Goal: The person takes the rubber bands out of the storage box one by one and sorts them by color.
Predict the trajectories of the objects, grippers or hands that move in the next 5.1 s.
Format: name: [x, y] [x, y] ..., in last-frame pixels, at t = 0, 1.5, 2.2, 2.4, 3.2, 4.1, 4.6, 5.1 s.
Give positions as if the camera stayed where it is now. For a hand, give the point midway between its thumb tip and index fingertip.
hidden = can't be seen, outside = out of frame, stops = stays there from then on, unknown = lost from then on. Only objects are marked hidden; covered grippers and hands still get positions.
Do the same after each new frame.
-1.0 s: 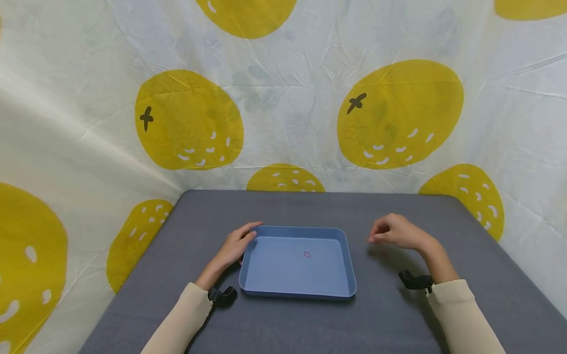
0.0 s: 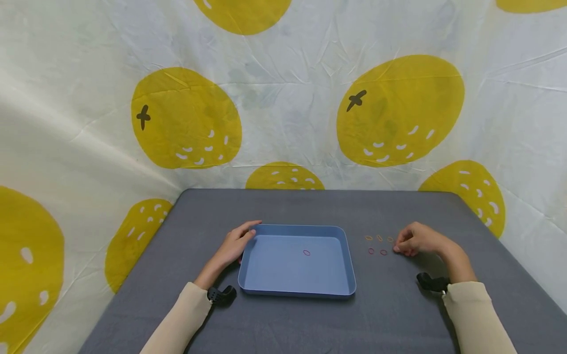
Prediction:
right hand: [403, 253] [403, 255] [400, 249] [398, 248] [388, 242] [335, 232] [312, 236] [311, 244]

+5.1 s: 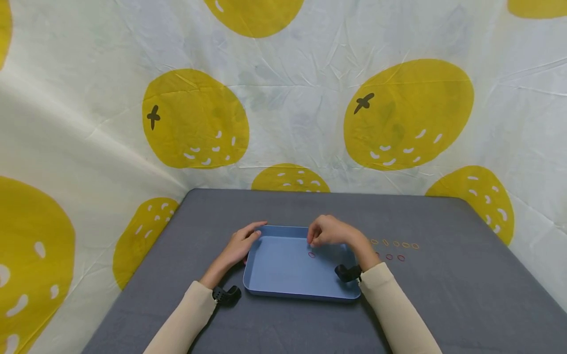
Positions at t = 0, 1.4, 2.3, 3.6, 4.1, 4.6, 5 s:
red rubber band: [312, 255] [314, 255] [314, 252] [313, 251] [313, 252] [314, 246] [329, 244]
right hand: [317, 245] [320, 255] [321, 252] [318, 250] [319, 250] [320, 245] [335, 243]

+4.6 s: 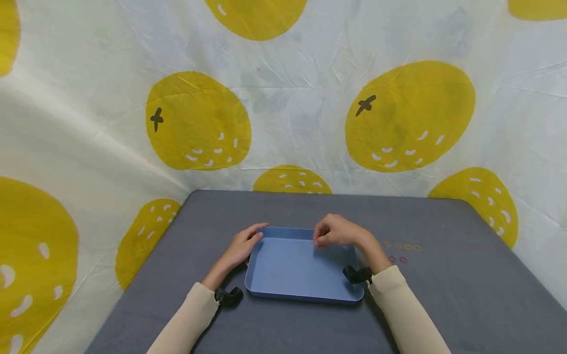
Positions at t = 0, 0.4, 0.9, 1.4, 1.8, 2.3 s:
red rubber band: [316, 247] [331, 245] [354, 242] [373, 242] [378, 242] [392, 240]
right hand: [322, 246] [337, 244] [361, 242] [379, 242] [387, 241] [398, 240]

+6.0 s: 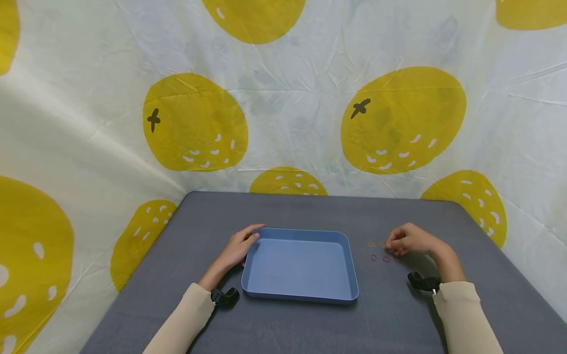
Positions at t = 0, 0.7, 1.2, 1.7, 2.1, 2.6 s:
red rubber band: [393, 252] [397, 250] [406, 256] [410, 260] stops
right hand: [395, 250] [405, 252] [415, 257] [418, 261] [418, 259] [406, 247]

